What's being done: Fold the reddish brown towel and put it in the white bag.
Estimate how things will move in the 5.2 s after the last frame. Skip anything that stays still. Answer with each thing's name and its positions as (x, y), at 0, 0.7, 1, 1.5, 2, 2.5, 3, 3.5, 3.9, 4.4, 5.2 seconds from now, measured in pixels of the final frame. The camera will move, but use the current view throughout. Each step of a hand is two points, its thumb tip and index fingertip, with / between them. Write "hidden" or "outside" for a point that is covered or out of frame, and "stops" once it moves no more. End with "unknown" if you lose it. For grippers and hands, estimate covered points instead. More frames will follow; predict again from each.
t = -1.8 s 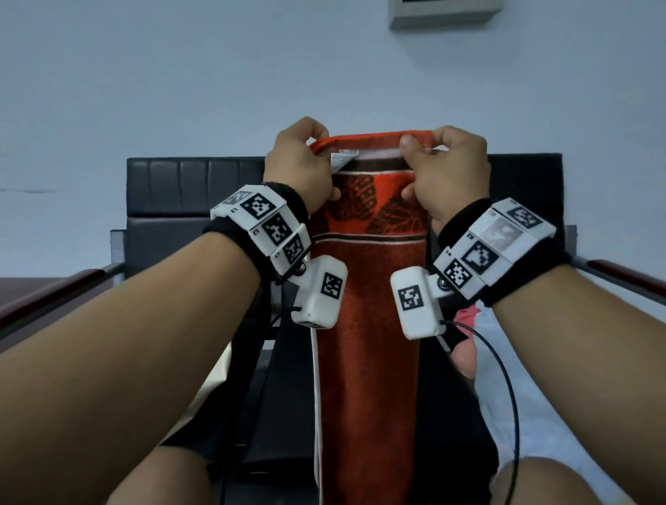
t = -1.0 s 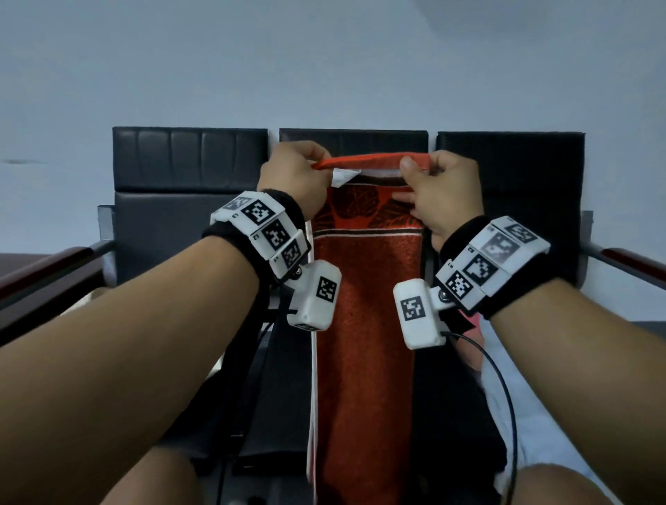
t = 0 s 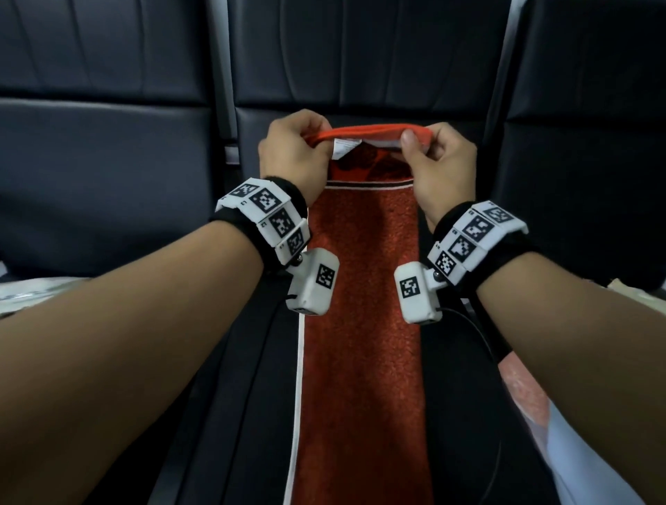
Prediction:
reddish brown towel: (362, 312) (361, 436) (361, 495) outside outside outside outside outside outside outside outside
left hand: (322, 143)/(333, 140) (331, 295)/(339, 293) (327, 419)/(331, 424) outside outside outside outside outside outside outside outside
right hand: (404, 131)/(408, 155) (418, 290)/(424, 307) (421, 411)/(421, 423) outside outside outside outside outside outside outside outside

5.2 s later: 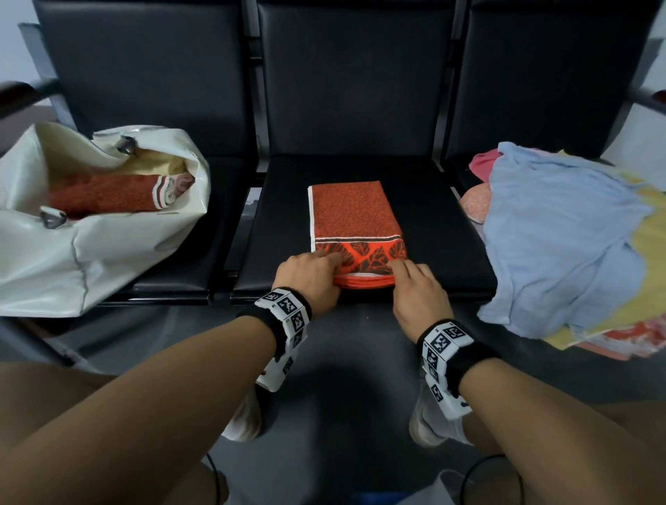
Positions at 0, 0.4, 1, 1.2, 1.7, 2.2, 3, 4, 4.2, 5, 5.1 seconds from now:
reddish brown towel: (356, 232) (351, 229) (349, 207) (347, 199) (347, 216) (349, 224) (349, 215) (344, 198) stops
left hand: (333, 282)/(339, 269) (326, 250)/(327, 249) (303, 178)/(308, 177) (323, 169)/(311, 162) (315, 183)/(314, 188) (321, 201)/(316, 199) (322, 198)/(313, 177) (339, 234)/(346, 213) (338, 216)/(347, 208) (331, 204)/(329, 198) (331, 201)/(326, 197)
right hand: (401, 295)/(390, 273) (396, 283)/(390, 261) (384, 178)/(383, 200) (376, 157)/(386, 190) (369, 191)/(366, 194) (365, 199)/(368, 211) (367, 192)/(382, 184) (346, 230)/(350, 212) (345, 238)/(348, 212) (356, 215)/(359, 202) (356, 208)/(362, 200)

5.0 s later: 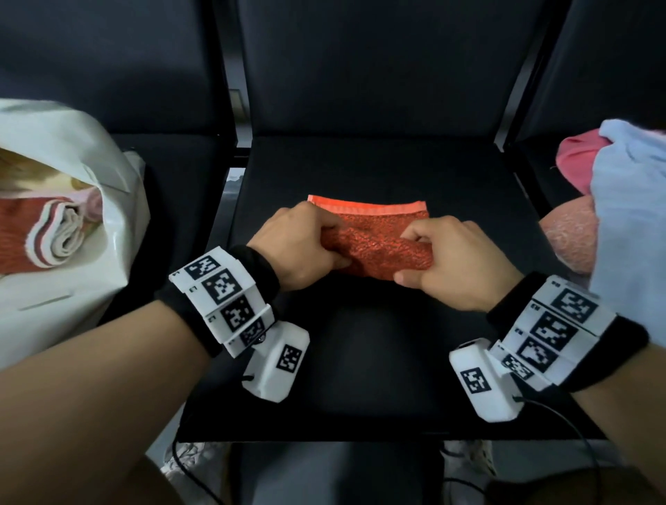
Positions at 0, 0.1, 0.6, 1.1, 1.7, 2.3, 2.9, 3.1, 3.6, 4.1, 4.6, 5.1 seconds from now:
reddish brown towel: (373, 239) (374, 242) (373, 260) (372, 268) (362, 266) (372, 266) (364, 263) (328, 266) (142, 241) (23, 240) (4, 214) (27, 260)
left hand: (348, 257)/(345, 242) (348, 251)/(340, 243) (338, 232)/(332, 226) (338, 230)/(327, 227) (336, 240)/(336, 217) (351, 299)/(367, 242) (326, 284)/(340, 248) (277, 287)/(295, 244) (20, 299)/(21, 246) outside outside outside
right hand: (390, 278)/(395, 248) (391, 265)/(400, 244) (399, 240)/(415, 248) (405, 242)/(420, 246) (376, 306)/(371, 243) (378, 289)/(374, 249) (363, 288)/(355, 262) (315, 308)/(308, 273) (49, 321)/(40, 264) outside outside outside

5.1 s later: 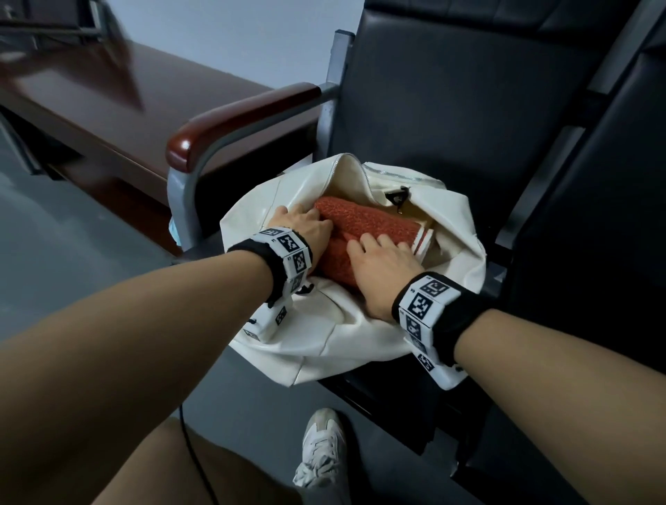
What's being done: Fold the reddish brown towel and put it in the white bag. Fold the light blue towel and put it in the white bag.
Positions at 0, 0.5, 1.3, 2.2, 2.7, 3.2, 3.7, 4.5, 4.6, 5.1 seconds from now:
reddish brown towel: (335, 260) (349, 262) (354, 257) (303, 238) stops
left hand: (315, 253)/(321, 234) (333, 278)/(329, 241) (355, 274)/(356, 263) (437, 269)/(428, 266) outside outside outside outside outside outside
right hand: (364, 289)/(353, 251) (375, 302)/(355, 259) (379, 311)/(395, 297) (432, 293)/(434, 276) outside outside outside outside outside outside

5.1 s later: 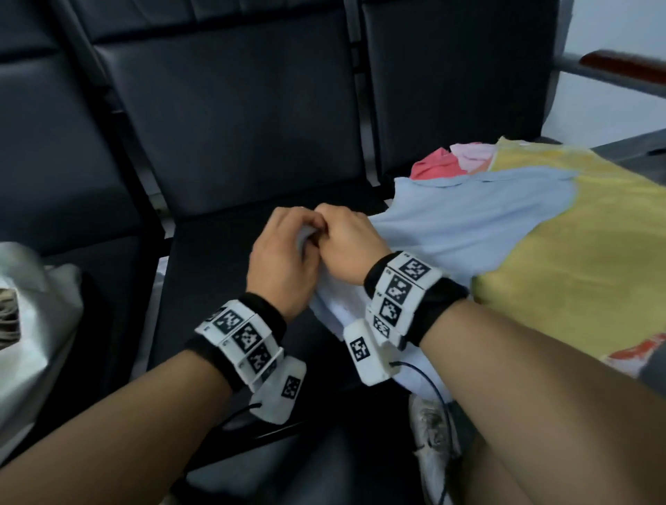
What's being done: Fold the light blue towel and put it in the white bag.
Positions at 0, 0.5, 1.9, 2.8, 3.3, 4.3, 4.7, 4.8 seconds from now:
light blue towel: (442, 234) (386, 247) (311, 280) (315, 286) (321, 274) (321, 269) stops
left hand: (306, 245)/(322, 228) (243, 236)/(237, 211) (215, 243)/(214, 254) (227, 239)/(223, 237) (236, 262)/(222, 281) (243, 256)/(232, 278) (233, 242)/(233, 275) (235, 247)/(228, 274)
right hand: (319, 233)/(314, 237) (242, 221)/(237, 230) (262, 228)/(257, 234) (225, 250)/(223, 229) (254, 188)/(262, 204) (244, 210)/(249, 214) (258, 202)/(261, 203) (258, 201)/(263, 202)

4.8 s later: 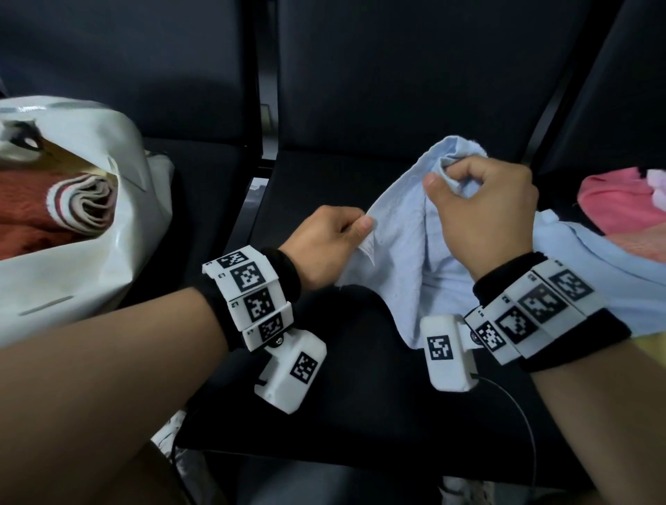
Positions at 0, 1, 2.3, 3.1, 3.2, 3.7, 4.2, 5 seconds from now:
light blue towel: (437, 269) (441, 283) (508, 261) (506, 261) (506, 261) (503, 262) (506, 262) (509, 256)
left hand: (372, 217)/(358, 251) (388, 247)/(378, 246) (365, 222)/(359, 225) (357, 220)/(358, 203) (359, 220)/(357, 202) (333, 215)/(351, 199) (351, 223)/(363, 205) (385, 206)/(376, 211)
right hand: (431, 171)/(434, 175) (415, 197)/(422, 210) (367, 223)/(366, 220) (377, 210)/(366, 207) (374, 210)/(362, 206) (362, 226)/(348, 218) (363, 223)/(350, 219) (388, 183)/(383, 196)

